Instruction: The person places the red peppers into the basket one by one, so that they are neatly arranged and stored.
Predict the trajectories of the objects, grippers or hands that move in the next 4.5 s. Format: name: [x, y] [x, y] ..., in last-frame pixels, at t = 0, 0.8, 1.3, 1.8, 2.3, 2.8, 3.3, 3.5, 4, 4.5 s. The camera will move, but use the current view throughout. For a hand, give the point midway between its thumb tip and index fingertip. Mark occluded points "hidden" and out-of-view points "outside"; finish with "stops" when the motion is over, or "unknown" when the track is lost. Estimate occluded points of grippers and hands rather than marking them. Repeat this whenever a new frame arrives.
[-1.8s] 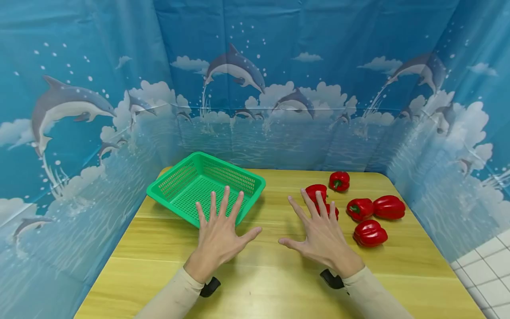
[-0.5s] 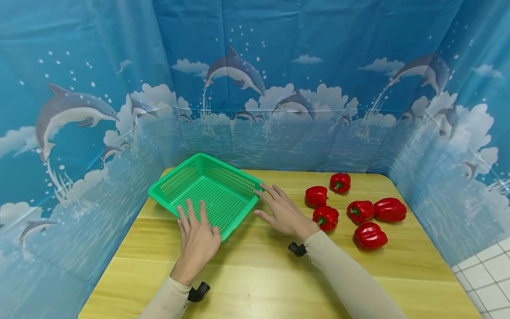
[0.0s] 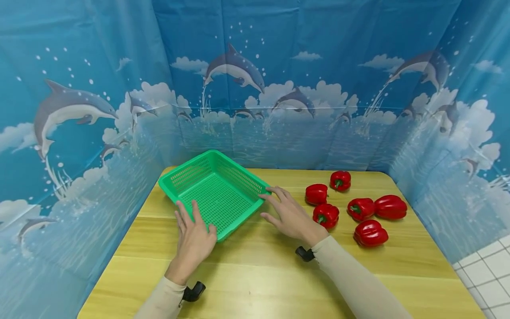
green plastic basket: [215, 193] [231, 197] [241, 197] [248, 198] [253, 198] [254, 198] stops
left hand: [209, 212] [215, 211] [220, 203] [226, 198] [231, 193] [231, 195] [233, 198] stops
right hand: [267, 205] [278, 223] [282, 230] [284, 235] [289, 239] [313, 220] [327, 220] stops

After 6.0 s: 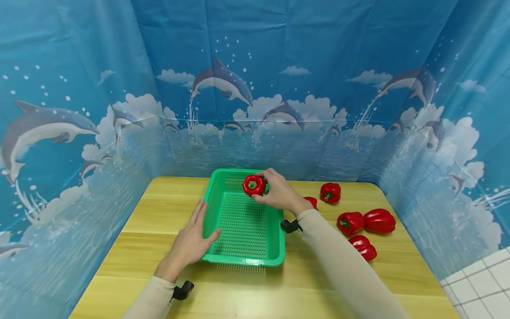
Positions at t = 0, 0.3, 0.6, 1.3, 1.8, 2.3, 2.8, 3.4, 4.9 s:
red bell pepper: [254, 185] [245, 184] [236, 189] [228, 190] stops
right hand: [262, 185] [252, 184] [244, 187] [237, 186] [250, 187] [273, 191] [303, 197] [312, 202] [313, 203]

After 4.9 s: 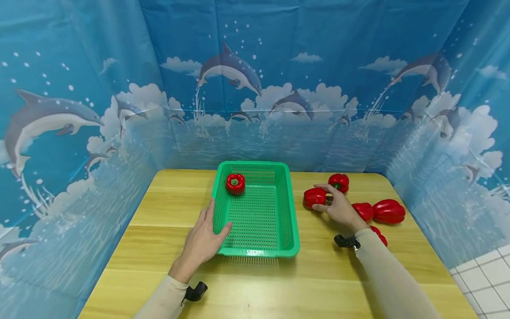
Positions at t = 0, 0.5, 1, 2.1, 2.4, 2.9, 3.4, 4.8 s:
red bell pepper: [315, 198] [314, 194] [310, 188] [284, 176] [275, 175] [262, 176] [257, 178] [254, 183]
right hand: [322, 195] [321, 191] [316, 185] [292, 173] [283, 172] [269, 174] [262, 176] [262, 181]

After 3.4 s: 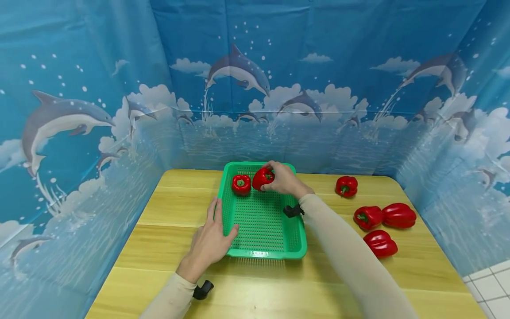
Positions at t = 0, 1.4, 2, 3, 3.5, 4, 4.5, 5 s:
right hand: [269, 177] [269, 182] [275, 183] [291, 198] [305, 205] [331, 214] [356, 222] [373, 237]

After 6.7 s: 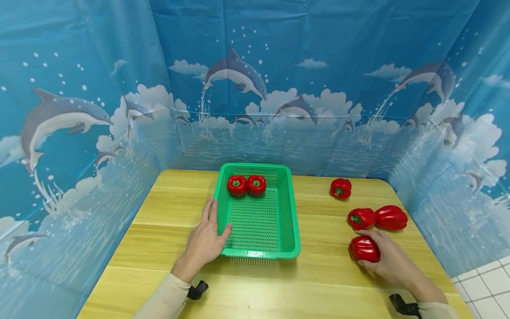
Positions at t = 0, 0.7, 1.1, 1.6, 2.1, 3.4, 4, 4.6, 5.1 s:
red bell pepper: [364, 249] [359, 245] [355, 241] [350, 239] [343, 232] [317, 215] [306, 206] [296, 202] [287, 195]
right hand: [365, 248] [360, 244] [356, 241] [353, 237] [346, 231] [321, 213] [311, 206] [300, 203] [291, 195]

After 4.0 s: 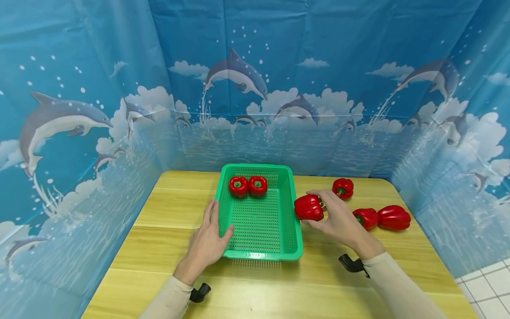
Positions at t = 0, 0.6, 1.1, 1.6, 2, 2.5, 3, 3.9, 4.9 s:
red bell pepper: [309, 208] [299, 204] [289, 198] [274, 193] [263, 193] [255, 192] [248, 194] [241, 198] [237, 202]
right hand: [314, 207] [302, 204] [293, 196] [277, 194] [267, 191] [259, 192] [253, 195] [247, 198] [246, 202]

